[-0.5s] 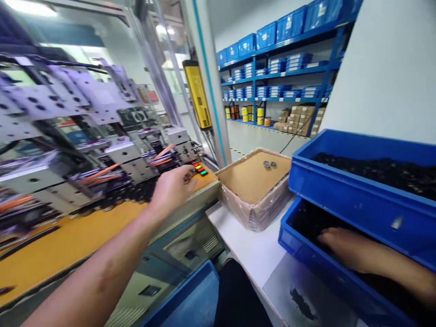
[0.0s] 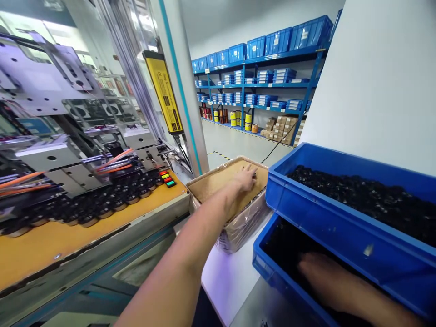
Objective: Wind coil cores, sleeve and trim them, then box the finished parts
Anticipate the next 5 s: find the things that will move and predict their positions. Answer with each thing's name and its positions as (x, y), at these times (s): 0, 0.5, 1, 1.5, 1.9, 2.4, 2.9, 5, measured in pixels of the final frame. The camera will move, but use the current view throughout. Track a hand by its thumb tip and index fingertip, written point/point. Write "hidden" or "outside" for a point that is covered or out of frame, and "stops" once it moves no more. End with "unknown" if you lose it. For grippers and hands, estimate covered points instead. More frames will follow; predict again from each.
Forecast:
silver metal stator core: (243, 182) (234, 185) outside outside outside outside outside outside
left hand: (257, 182)/(255, 175) (243, 189)/(242, 182) outside outside outside outside outside outside

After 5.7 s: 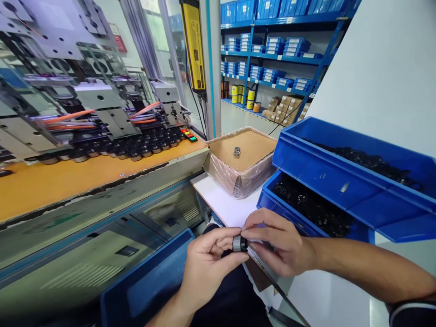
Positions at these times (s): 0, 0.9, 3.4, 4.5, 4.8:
silver metal stator core: (237, 150) (237, 150) (237, 150) (233, 252) (235, 252)
left hand: (250, 255)/(242, 232) (253, 261)/(244, 238) (231, 150)/(228, 144) (240, 264)/(237, 239) (244, 266)/(240, 243)
right hand: (256, 245)/(242, 238) (246, 258)/(242, 243) (300, 210)/(297, 217) (248, 251)/(237, 251) (248, 251)/(240, 251)

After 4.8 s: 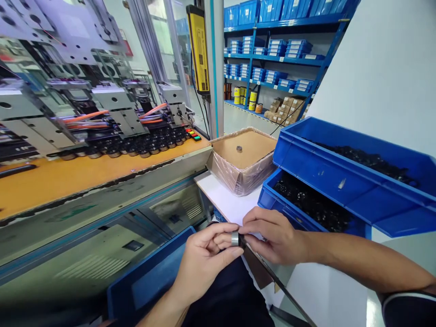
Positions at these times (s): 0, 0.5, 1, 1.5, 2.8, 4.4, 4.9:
silver metal stator core: (235, 239) (229, 230) (234, 234) (233, 237) (233, 240) (202, 231) (201, 230)
black plastic end cap: (242, 240) (239, 226) (240, 234) (239, 238) (238, 243) (203, 231) (198, 230)
left hand: (244, 250)/(240, 229) (239, 240)/(232, 219) (244, 247)/(240, 224) (243, 250)/(239, 226) (243, 255)/(240, 228) (219, 241)/(213, 223) (214, 237)/(212, 221)

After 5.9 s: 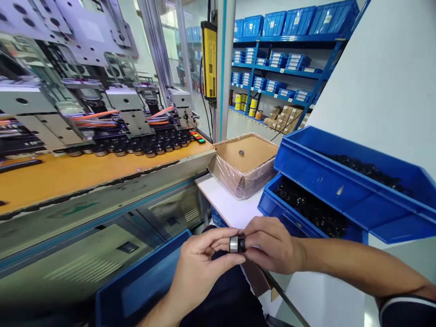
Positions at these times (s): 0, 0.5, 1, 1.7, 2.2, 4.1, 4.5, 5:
silver metal stator core: (241, 153) (241, 153) (241, 153) (241, 153) (241, 153) (219, 212) (205, 235) (236, 240)
black plastic end cap: hidden hidden hidden hidden hidden hidden (264, 190) (243, 239)
left hand: (245, 259)/(241, 234) (245, 259)/(238, 234) (249, 259)/(241, 236) (246, 252)/(238, 234) (241, 252)/(244, 239) (225, 217)/(222, 205) (212, 243)/(210, 230) (245, 252)/(242, 230)
right hand: (242, 251)/(245, 254) (244, 248)/(241, 239) (243, 256)/(241, 242) (245, 247)/(239, 240) (246, 249)/(238, 242) (302, 211)/(297, 216) (269, 191)/(265, 192) (249, 239)/(243, 235)

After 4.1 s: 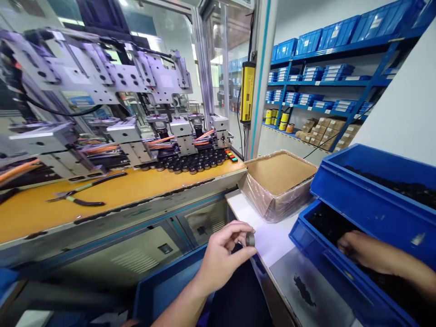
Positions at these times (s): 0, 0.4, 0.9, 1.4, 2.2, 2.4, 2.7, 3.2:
silver metal stator core: (250, 240) (232, 281) (277, 286) (283, 283) stops
black plastic end cap: hidden (301, 221) (278, 284) (277, 284) (277, 287) stops
left hand: (256, 247)/(253, 232) (243, 278)/(242, 262) (279, 300)/(276, 271) (278, 299)/(273, 270) (278, 304)/(274, 270) stops
right hand: (351, 252)/(344, 259) (308, 224)/(302, 224) (285, 286)/(278, 279) (284, 289)/(274, 275) (281, 294)/(277, 279) stops

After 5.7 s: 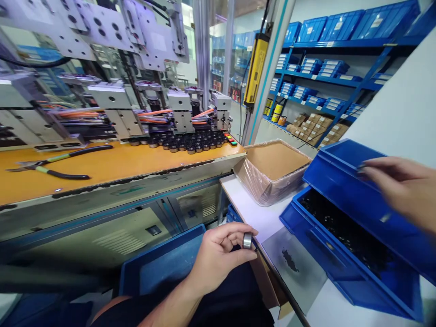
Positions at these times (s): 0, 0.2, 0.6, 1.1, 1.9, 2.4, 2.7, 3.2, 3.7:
silver metal stator core: (247, 241) (261, 248) (266, 249) (270, 251) (270, 249) (271, 249) (164, 161) (177, 147) hidden
black plastic end cap: (243, 241) (257, 247) hidden hidden hidden hidden hidden hidden hidden
black plastic end cap: (361, 170) (276, 243) (273, 251) (270, 244) (270, 243) (272, 244) (164, 157) (177, 142) hidden
left hand: (259, 258)/(255, 234) (270, 265)/(268, 237) (275, 264)/(273, 239) (280, 266)/(275, 238) (261, 243)/(264, 231) (264, 251)/(273, 246) (170, 165)/(169, 163) (186, 145)/(182, 138) (274, 171)/(272, 165)
right hand: (363, 169)/(361, 165) (285, 235)/(279, 232) (280, 254)/(274, 248) (278, 257)/(275, 247) (279, 258)/(275, 245) (281, 253)/(273, 244) (306, 214)/(304, 201) (305, 211)/(301, 205) (308, 210)/(303, 203)

